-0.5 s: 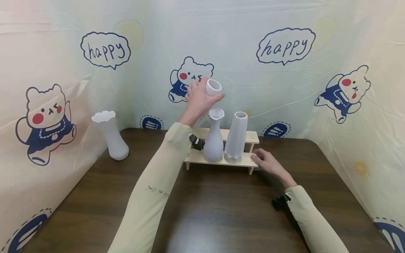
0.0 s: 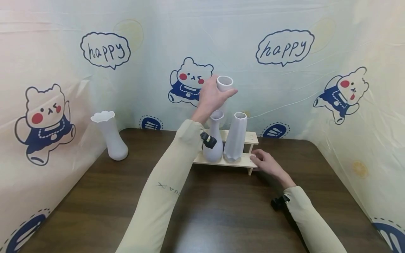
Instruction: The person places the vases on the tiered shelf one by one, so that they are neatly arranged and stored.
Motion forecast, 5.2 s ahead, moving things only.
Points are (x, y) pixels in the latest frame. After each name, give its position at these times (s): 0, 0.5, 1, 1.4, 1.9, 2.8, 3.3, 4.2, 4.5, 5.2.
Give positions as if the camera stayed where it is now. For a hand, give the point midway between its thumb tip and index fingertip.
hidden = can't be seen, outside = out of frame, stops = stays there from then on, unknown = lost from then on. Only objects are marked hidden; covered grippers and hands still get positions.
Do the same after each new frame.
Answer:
tall white tapered vase: (219, 103) (235, 104) (254, 111) (256, 116) (256, 117) (255, 115) stops
left hand: (224, 84) (238, 83) (253, 92) (255, 96) (258, 96) (253, 95) (249, 92) (246, 94) (239, 97) (221, 107)

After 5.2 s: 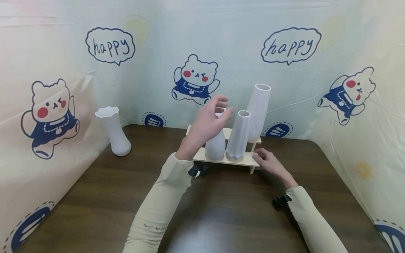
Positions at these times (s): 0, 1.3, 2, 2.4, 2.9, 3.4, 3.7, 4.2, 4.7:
left hand: (225, 105) (184, 114) (144, 111) (136, 113) (122, 113) (104, 114) (99, 117) (97, 120) (101, 121)

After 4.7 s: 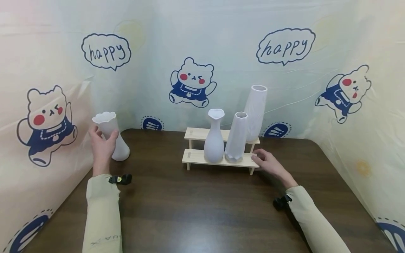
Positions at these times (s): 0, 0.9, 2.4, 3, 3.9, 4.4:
white vase with scalloped rim: (113, 136) (113, 136) (111, 137) (114, 131) (118, 126) (121, 121)
left hand: (99, 126) (103, 133) (104, 132) (108, 126) (113, 120) (117, 117)

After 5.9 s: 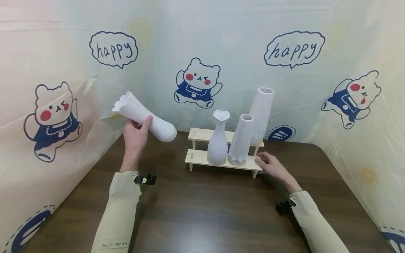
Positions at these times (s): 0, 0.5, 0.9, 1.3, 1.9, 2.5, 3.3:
white vase with scalloped rim: (145, 118) (152, 118) (161, 115) (169, 112) (184, 111) (197, 110) (203, 111)
left hand: (138, 114) (146, 114) (154, 111) (164, 108) (179, 107) (192, 106) (197, 108)

